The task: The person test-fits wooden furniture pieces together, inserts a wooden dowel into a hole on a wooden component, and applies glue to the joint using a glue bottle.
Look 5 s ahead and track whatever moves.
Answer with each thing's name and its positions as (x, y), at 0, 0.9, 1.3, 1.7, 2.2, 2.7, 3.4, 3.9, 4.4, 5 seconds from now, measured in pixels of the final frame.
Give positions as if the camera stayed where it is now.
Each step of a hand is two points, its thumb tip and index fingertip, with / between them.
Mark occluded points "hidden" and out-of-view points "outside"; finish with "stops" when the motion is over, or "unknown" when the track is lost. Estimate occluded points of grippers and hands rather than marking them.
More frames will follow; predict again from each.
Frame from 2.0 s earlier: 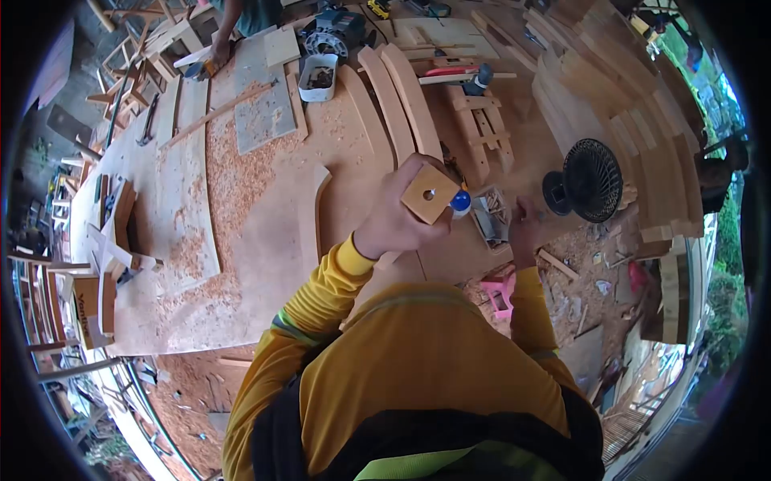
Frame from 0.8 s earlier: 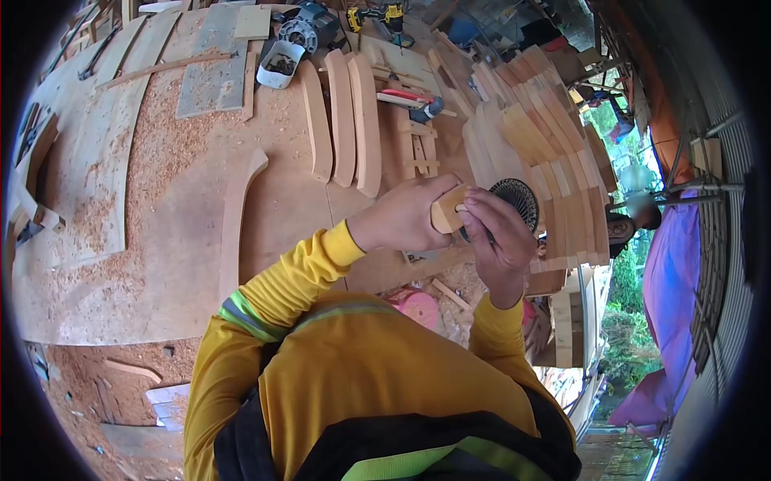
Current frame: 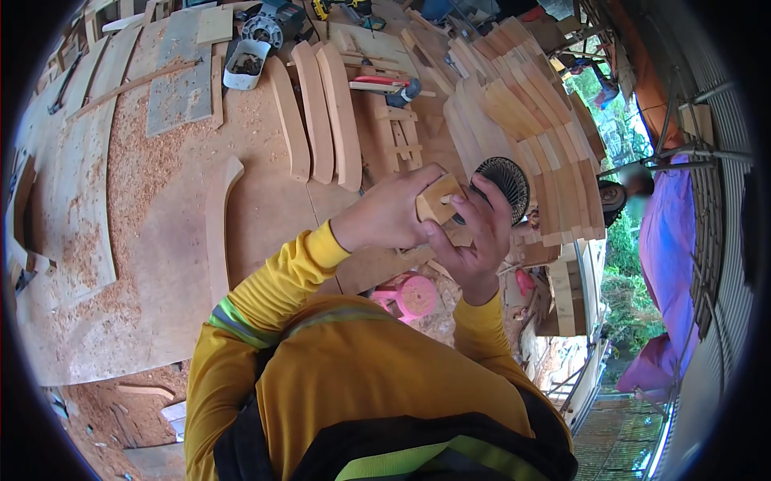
curved wooden furniture piece: (434, 207) (446, 194) (461, 188) (429, 212) (498, 214) (395, 272) (375, 271) (330, 260) (327, 255) (344, 247)
curved wooden furniture piece: (218, 228) (218, 228) (218, 228) (218, 228) (218, 228) (225, 254) (239, 272) stops
small wooden dowel: (447, 198) (452, 192) (454, 188) (445, 185) (505, 136) (348, 233) (324, 226) (306, 218) (292, 224) (307, 213)
left hand: (434, 228)/(443, 184) (434, 224)/(447, 178) (433, 221)/(443, 175) (441, 216)/(454, 177) (245, 191)/(216, 154) (238, 236)/(231, 201) (252, 255)/(240, 213) outside/(432, 441) (411, 479)/(447, 453) (513, 436)/(552, 429)
right hand: (428, 223)/(455, 197) (433, 219)/(454, 194) (433, 216)/(457, 187) (376, 241)/(409, 186) (452, 220)/(477, 181) (384, 283)/(364, 257) (357, 265)/(351, 262) (332, 255)/(333, 253) (324, 270)/(331, 243) (340, 259)/(348, 240)

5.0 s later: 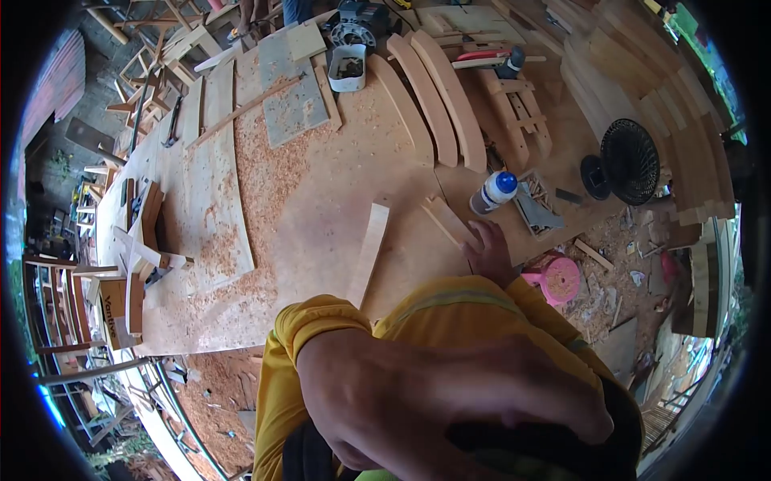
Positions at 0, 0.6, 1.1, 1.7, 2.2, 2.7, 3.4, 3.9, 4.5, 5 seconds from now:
curved wooden furniture piece: (458, 232) (436, 219) stops
curved wooden furniture piece: (369, 255) (376, 245) (400, 248) (492, 246) (495, 253) (498, 255) stops
glue bottle with blue cap: (493, 194) (496, 189) (538, 205) (682, 205) (645, 190) (647, 195) (631, 195) stops
left hand: (469, 477)/outside (390, 238)/(369, 203) (423, 237)/(411, 201) (501, 268)/(521, 217) (503, 278)/(518, 228) stops
right hand: (466, 243)/(474, 223) (513, 185)/(482, 190) (551, 192)/(531, 185) (709, 232)/(683, 122) (658, 220)/(643, 116) (662, 213)/(641, 123) (654, 212)/(635, 123) (655, 218)/(636, 124) (652, 215)/(637, 126) (654, 223)/(637, 128)

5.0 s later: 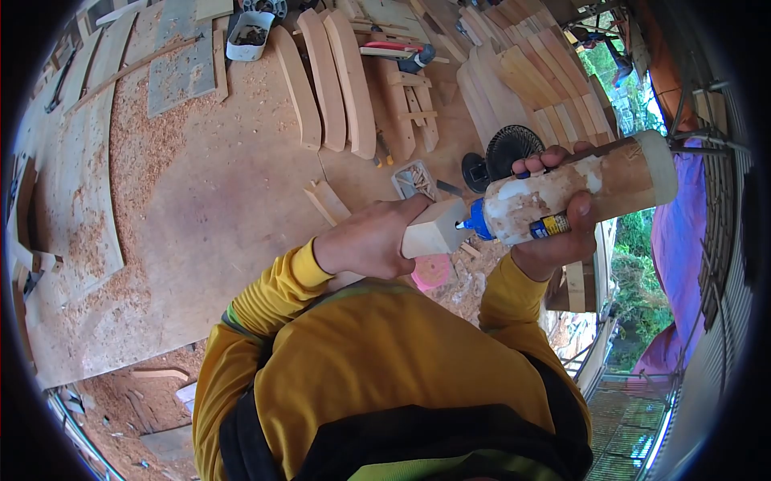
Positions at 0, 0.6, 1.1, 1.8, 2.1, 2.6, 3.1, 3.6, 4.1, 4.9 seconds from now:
curved wooden furniture piece: (330, 204) (330, 204) (330, 204) (330, 204) (330, 204) (330, 204) (330, 204) (330, 204) (369, 222) (366, 224)
curved wooden furniture piece: (416, 239) (417, 239) (417, 239) (418, 239) (417, 239) (407, 241) (336, 205) (257, 200) (225, 235) (299, 191)
glue bottle with blue cap: (571, 190) (570, 189) (569, 191) (568, 192) (564, 193) (557, 168) (422, 192) (392, 164) stops
left hand: (413, 261)/(429, 210) (422, 261)/(434, 208) (420, 261)/(433, 209) (419, 261)/(432, 208) (422, 261)/(433, 208) (410, 264)/(429, 216) (343, 219)/(352, 179) (269, 203)/(260, 180) (283, 206)/(267, 179) (304, 232)/(277, 182)
right hand: (592, 211)/(576, 138) (587, 211)/(576, 137) (589, 210)/(578, 137) (578, 212)/(577, 142) (559, 210)/(566, 139) (594, 166)/(562, 128) (429, 177)/(419, 175) (398, 156)/(382, 156) (357, 232)/(366, 211) (355, 247)/(363, 221)

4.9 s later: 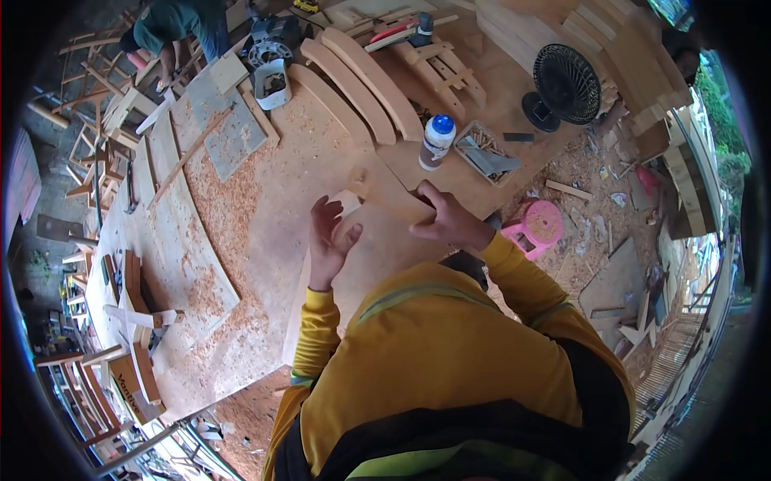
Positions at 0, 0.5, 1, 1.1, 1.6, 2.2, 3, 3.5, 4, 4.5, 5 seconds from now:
curved wooden furniture piece: (404, 204) (378, 210) (440, 184) (455, 187) (430, 208) (350, 250) stops
curved wooden furniture piece: (306, 267) (306, 267) (306, 267) (306, 267) (306, 267) (306, 267) (363, 246) (438, 221) (444, 211) stops
glue bottle with blue cap: (436, 143) (436, 143) (436, 143) (436, 143) (436, 143) (436, 143) (453, 123) outside outside outside outside
small wooden dowel: (358, 179) (283, 229) (372, 198) (426, 196) (465, 187) (464, 180) (464, 180) hidden hidden hidden hidden
left hand: (363, 228)/(328, 195) (354, 208)/(328, 184) (426, 215)/(419, 174) (436, 223)/(438, 185) (444, 214)/(443, 190) (365, 213)/(336, 181) (403, 199)/(381, 176) (498, 196)/(477, 145) (500, 186)/(482, 144) (500, 176)/(483, 139) (499, 173)/(483, 141)
right hand: (413, 228)/(414, 201) (395, 251)/(378, 204) (704, 233)/(691, 218) (704, 201)/(693, 193) (581, 96)/(586, 117) (497, 130)/(482, 137) (459, 103)/(442, 110) outside outside outside outside

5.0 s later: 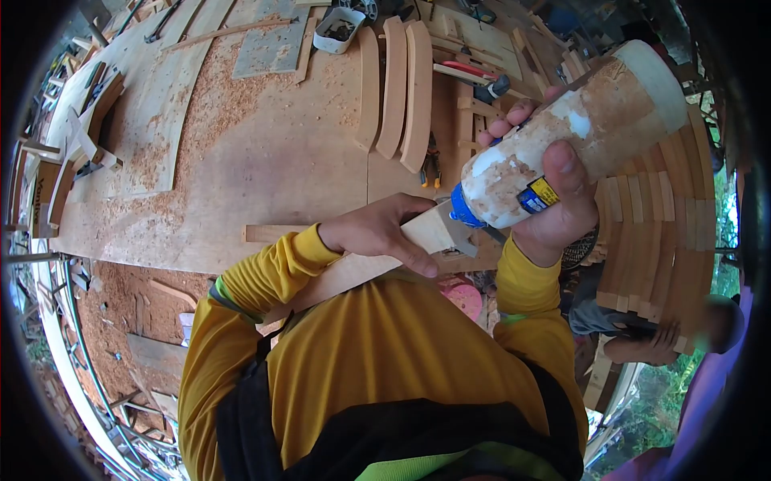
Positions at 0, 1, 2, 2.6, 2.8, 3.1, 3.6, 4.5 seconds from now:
glue bottle with blue cap: (569, 139) (568, 144) (577, 154) (572, 175) (571, 176) (566, 177) (559, 175) (549, 170)
right hand: (569, 158)/(547, 83) (557, 155)/(549, 92) (567, 169)/(568, 101) (576, 186)/(573, 111) (576, 190)/(574, 113) (574, 193)/(567, 113) (566, 195)/(557, 110) (542, 193)/(540, 104)

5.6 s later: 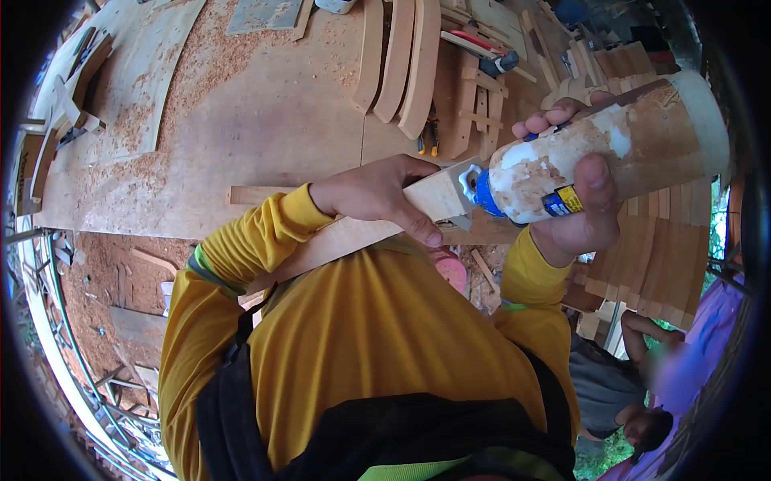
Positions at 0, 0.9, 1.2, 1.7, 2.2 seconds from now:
curved wooden furniture piece: (364, 232) (364, 231) (360, 227) (307, 214) (221, 291)
glue bottle with blue cap: (600, 152) (607, 146) (602, 137) (468, 128) (364, 127)
left hand: (433, 246)/(450, 202) (433, 244)/(451, 198) (434, 244)/(447, 200) (333, 210)/(356, 155) (232, 286)/(218, 231)
right hand: (601, 174)/(590, 86) (612, 164)/(601, 83) (610, 144)/(589, 85) (497, 122)/(475, 109) (373, 110)/(353, 116)

